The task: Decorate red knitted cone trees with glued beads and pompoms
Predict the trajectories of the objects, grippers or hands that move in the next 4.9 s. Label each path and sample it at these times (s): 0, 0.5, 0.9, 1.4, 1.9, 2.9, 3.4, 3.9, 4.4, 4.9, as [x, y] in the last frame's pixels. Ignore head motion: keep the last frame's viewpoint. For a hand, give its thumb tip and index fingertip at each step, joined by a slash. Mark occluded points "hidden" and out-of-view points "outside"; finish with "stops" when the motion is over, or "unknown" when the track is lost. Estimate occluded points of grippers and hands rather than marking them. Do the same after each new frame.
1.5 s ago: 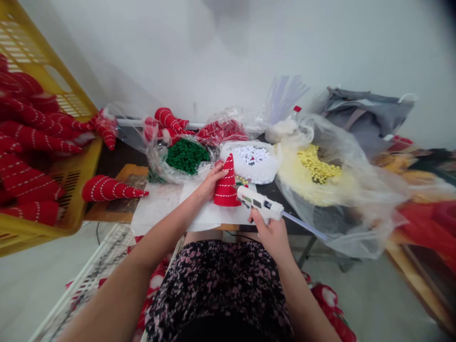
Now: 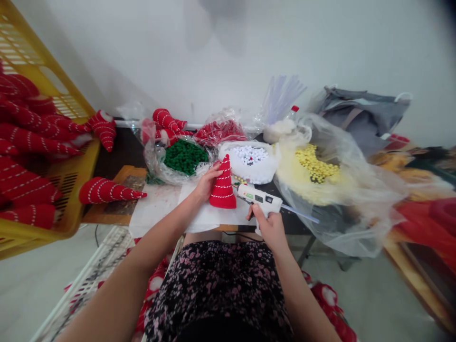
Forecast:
white hot glue gun: [260, 199] [262, 204] [247, 213] [245, 214] [252, 205] [264, 198] [259, 196] [262, 195] [258, 194] [261, 190]
left hand: [224, 173]/[226, 166] [224, 172]/[226, 165] [232, 177]/[227, 172] [232, 177]/[227, 174] [231, 176]/[228, 171] [227, 171]/[226, 169] [226, 172]/[227, 168] [227, 173]/[228, 168] [229, 176]/[229, 171] [229, 176]/[229, 172]
right hand: [254, 204]/[249, 219] [254, 209]/[253, 211] [243, 218]/[242, 218] [242, 218]/[244, 221] [246, 210]/[247, 209] [255, 205]/[251, 212] [252, 201]/[249, 213] [253, 201]/[249, 205] [248, 200]/[245, 202] [252, 197]/[249, 196]

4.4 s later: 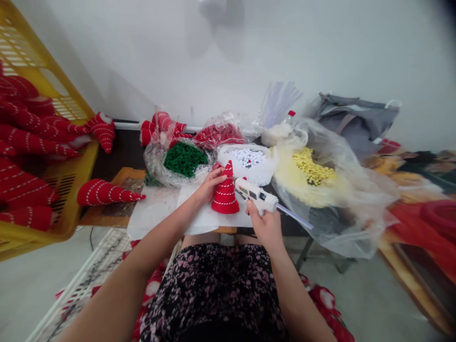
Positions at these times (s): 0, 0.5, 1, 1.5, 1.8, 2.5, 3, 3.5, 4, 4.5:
red knitted cone tree: [225, 193] [226, 194] [226, 194] [219, 183] [212, 179] [210, 178] [215, 184] stops
white hot glue gun: [257, 196] [260, 192] [258, 190] [269, 201] [260, 209] [254, 197] stops
left hand: [228, 178]/[228, 173] [228, 178]/[228, 174] [230, 179]/[228, 176] [216, 167]/[217, 163] [205, 162]/[207, 159] [204, 162]/[208, 160] [213, 167]/[215, 163] [218, 169]/[218, 167] stops
right hand: [247, 201]/[244, 204] [250, 198]/[247, 198] [248, 196]/[245, 195] [262, 205]/[260, 208] [259, 213]/[259, 209] [241, 183]/[239, 183] [228, 174]/[227, 174] [223, 169]/[224, 168] [223, 172]/[218, 172] [221, 193]/[217, 196]

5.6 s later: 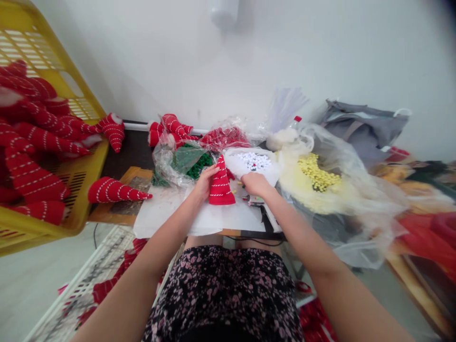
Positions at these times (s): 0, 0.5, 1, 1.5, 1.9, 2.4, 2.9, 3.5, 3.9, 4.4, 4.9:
red knitted cone tree: [221, 185] [221, 186] [221, 186] [223, 188] [223, 188] [222, 187] [222, 187] [223, 187] [216, 183] stops
small green pompom: hidden hidden hidden [230, 167] [225, 164] [223, 163] [224, 163] [225, 164] [215, 157] [209, 155] [210, 156]
small yellow pompom: hidden hidden hidden hidden hidden hidden [237, 167] [225, 170] [216, 165] [211, 163] [210, 164]
left hand: [220, 170]/[221, 166] [221, 171]/[221, 167] [221, 171]/[221, 166] [224, 172]/[224, 168] [224, 172]/[222, 168] [222, 172]/[221, 168] [223, 172]/[223, 168] [223, 172]/[224, 168] [214, 166]/[216, 162] [210, 164]/[213, 163] [209, 165]/[216, 164]
right hand: [246, 186]/[242, 186] [228, 177]/[228, 175] [249, 188]/[245, 189] [233, 168]/[230, 167] [235, 161]/[231, 163] [242, 185]/[235, 182] [237, 169]/[235, 169] [232, 167]/[229, 168] [232, 172]/[230, 172] [238, 185]/[233, 189] [223, 179]/[225, 178]

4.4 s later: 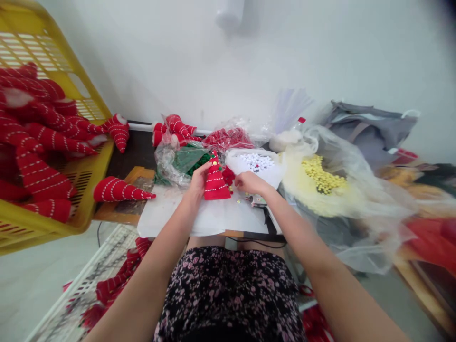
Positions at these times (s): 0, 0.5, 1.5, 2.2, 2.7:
small green pompom: [213, 156] [214, 157] [222, 160] stops
small yellow pompom: [214, 163] [213, 165] hidden [223, 168] [223, 168]
small yellow pompom: hidden [228, 176] hidden [216, 183] [215, 183]
left hand: [214, 165]/[216, 163] [213, 165]/[219, 165] [225, 170]/[220, 169] stops
right hand: [241, 186]/[236, 189] [227, 179]/[228, 179] [219, 180]/[211, 182] [248, 171]/[250, 166] [233, 172]/[235, 171]

